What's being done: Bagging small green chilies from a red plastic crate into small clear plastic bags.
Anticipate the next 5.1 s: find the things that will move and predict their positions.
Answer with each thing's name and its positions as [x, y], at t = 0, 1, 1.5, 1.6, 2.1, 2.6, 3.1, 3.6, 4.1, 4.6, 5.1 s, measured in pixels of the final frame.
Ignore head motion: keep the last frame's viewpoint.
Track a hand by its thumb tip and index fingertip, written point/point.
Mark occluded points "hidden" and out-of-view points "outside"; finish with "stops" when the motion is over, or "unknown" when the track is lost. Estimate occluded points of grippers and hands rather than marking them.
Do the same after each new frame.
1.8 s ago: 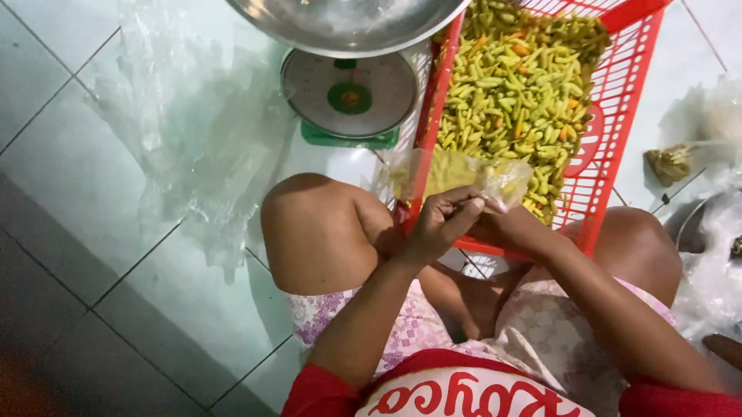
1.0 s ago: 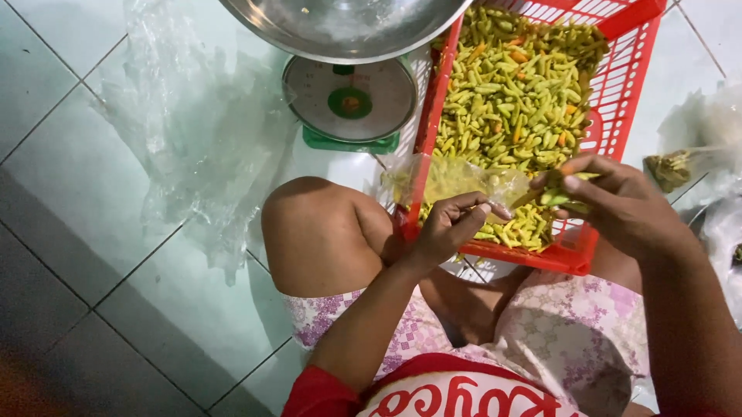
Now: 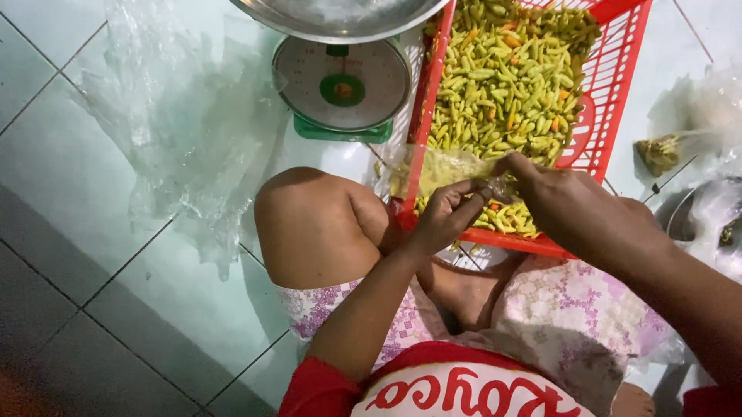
small clear plastic bag: [441, 174] [451, 171] [452, 169] [454, 170] [454, 174] [456, 172] [455, 167] stops
right hand: [524, 194]/[507, 169] [459, 249]/[465, 249] [442, 252]/[443, 254] [446, 253]/[443, 249] [457, 250]/[453, 246] [452, 259]/[464, 257] [517, 265]/[513, 255] [468, 248]/[466, 243] [488, 247]/[493, 246] [479, 249]/[482, 247] [518, 244]/[518, 236]

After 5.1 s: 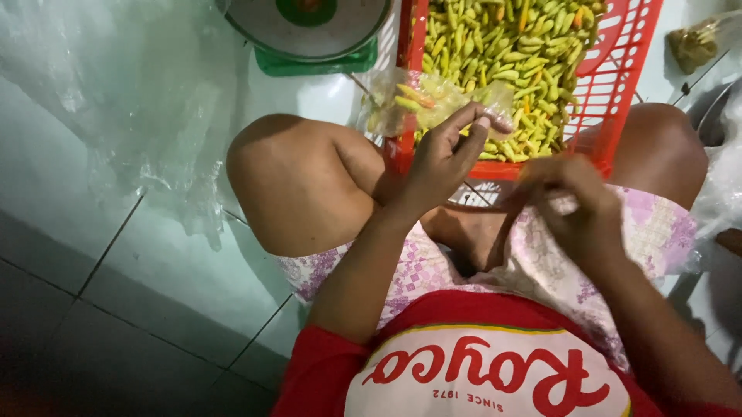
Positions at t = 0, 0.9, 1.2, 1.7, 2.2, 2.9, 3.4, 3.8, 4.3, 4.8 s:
small clear plastic bag: [438, 102] [436, 108] [436, 111] [429, 114] [433, 119] [433, 111] [438, 99] [438, 99] [440, 103] [427, 114]
handful of green chilies: hidden [559, 103] [542, 110] [526, 113] [510, 116] hidden hidden hidden hidden hidden
handful of green chilies: hidden hidden hidden hidden hidden hidden hidden hidden [599, 98] [511, 105]
left hand: [481, 125]/[503, 131] [476, 132]/[496, 139] [478, 136]/[499, 144] [478, 140]/[499, 147] [478, 146]/[499, 147] [465, 142]/[488, 143] [454, 138]/[476, 143] [455, 139]/[477, 144] [468, 143]/[490, 149] [476, 154]/[493, 151]
right hand: [519, 186]/[519, 178] [549, 124]/[545, 101] [540, 134]/[518, 119] [528, 140]/[508, 125] [534, 144]/[517, 124] [518, 136]/[507, 115] [572, 103]/[542, 77] [491, 158]/[489, 142] [595, 131]/[574, 101] [521, 130]/[503, 109]

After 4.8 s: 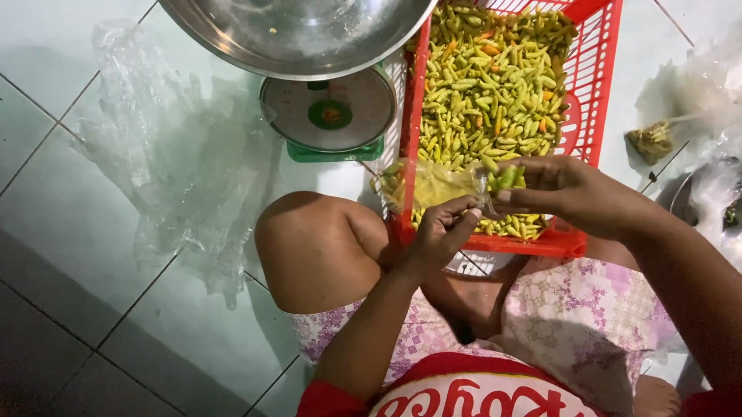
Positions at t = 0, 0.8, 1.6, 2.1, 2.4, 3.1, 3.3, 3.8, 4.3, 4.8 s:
small clear plastic bag: [435, 185] [452, 181] [449, 179] [436, 180] [444, 177] [447, 174] [444, 178] [442, 177] [414, 188] [484, 262]
handful of green chilies: hidden hidden [567, 182] [510, 181] [504, 189] hidden hidden hidden hidden hidden
left hand: [477, 217]/[491, 215] [471, 209]/[490, 214] [472, 208]/[491, 213] [471, 209]/[484, 211] [472, 210]/[492, 212] [465, 203]/[477, 212] [468, 203]/[482, 212] [469, 210]/[488, 213] [416, 227]/[436, 208] [492, 262]/[488, 223]
right hand: [512, 199]/[497, 181] [538, 184]/[530, 169] [554, 205]/[544, 178] [512, 200]/[488, 171] [524, 211]/[503, 185] [462, 208]/[476, 200] [488, 218]/[491, 210] [532, 200]/[526, 139] [467, 188]/[448, 178] [535, 284]/[532, 274]

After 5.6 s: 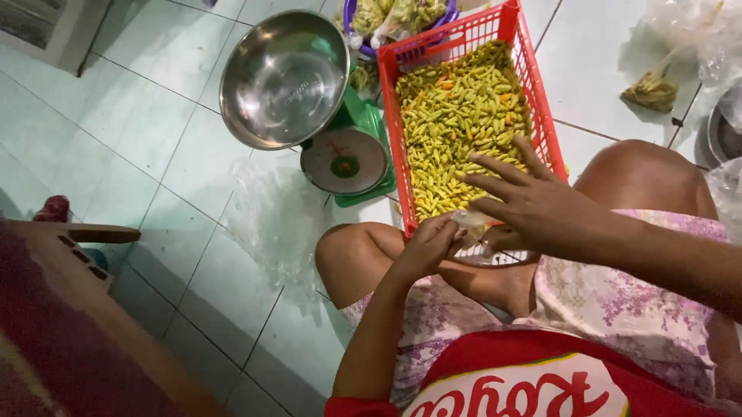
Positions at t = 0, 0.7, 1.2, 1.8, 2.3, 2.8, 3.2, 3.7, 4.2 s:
small clear plastic bag: [473, 232] [494, 243] [500, 258] [637, 291] [508, 276] [492, 247] [488, 248] [484, 250] [502, 260]
left hand: [456, 224]/[467, 229] [481, 241]/[489, 250] [487, 261]/[496, 254] [571, 358]/[590, 341] [501, 292]/[509, 294] [486, 261]/[502, 261] [479, 265]/[495, 258] [488, 269]/[501, 266] [494, 274]/[503, 279]
right hand: [490, 248]/[473, 205] [567, 231]/[558, 269] [551, 274]/[551, 305] [569, 278]/[565, 281] [536, 288]/[521, 282] [509, 279]/[506, 250] [506, 273]/[504, 251] [506, 269]/[501, 257] [523, 288]/[516, 270]

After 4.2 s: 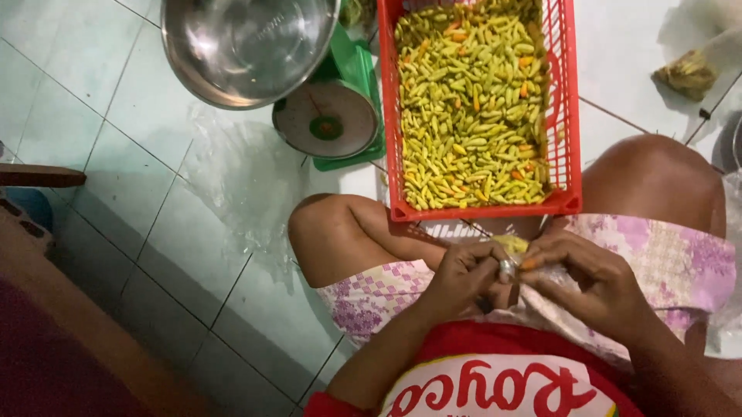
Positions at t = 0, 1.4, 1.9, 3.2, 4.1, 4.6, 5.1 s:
small clear plastic bag: [510, 254] [500, 258] [513, 259] [513, 265] [504, 276] [498, 281] [492, 279]
left hand: [499, 267]/[509, 274] [497, 295]/[509, 302] [510, 297]/[520, 304] [504, 297]/[513, 309] [502, 312]/[517, 314] [501, 313]/[506, 332] [500, 311]/[511, 314]
right hand: [531, 289]/[527, 269] [525, 319]/[531, 307] [533, 318]/[531, 295] [546, 289]/[531, 281] [530, 336]/[544, 331] [525, 351]/[539, 347] [516, 324]/[514, 296]

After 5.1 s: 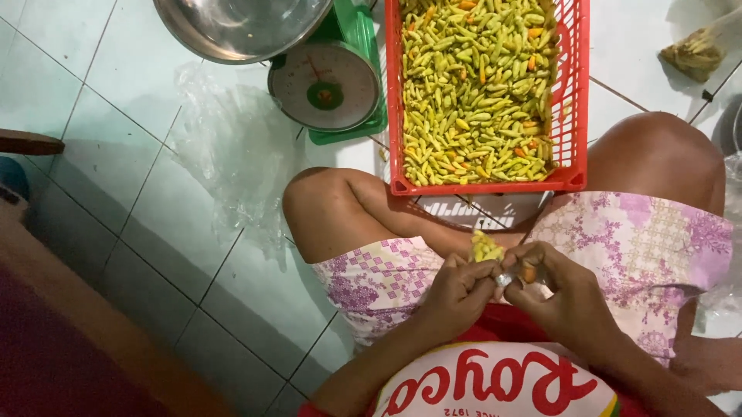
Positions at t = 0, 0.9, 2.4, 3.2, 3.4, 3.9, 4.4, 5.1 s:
small clear plastic bag: [488, 253] [489, 289] [492, 272] [495, 269] [497, 264] [491, 259] [500, 262] [486, 282]
left hand: [495, 284]/[506, 287] [482, 315]/[483, 335] [478, 303]/[482, 319] [474, 286]/[480, 297] [478, 286]/[488, 294] [468, 280]/[484, 285] [474, 281]/[482, 293] [500, 296]/[495, 289]
right hand: [510, 296]/[510, 269] [512, 349]/[509, 330] [509, 320]/[517, 293] [502, 314]/[509, 298] [500, 310]/[507, 274] [496, 320]/[521, 302] [501, 337]/[534, 333] [503, 319]/[526, 289]

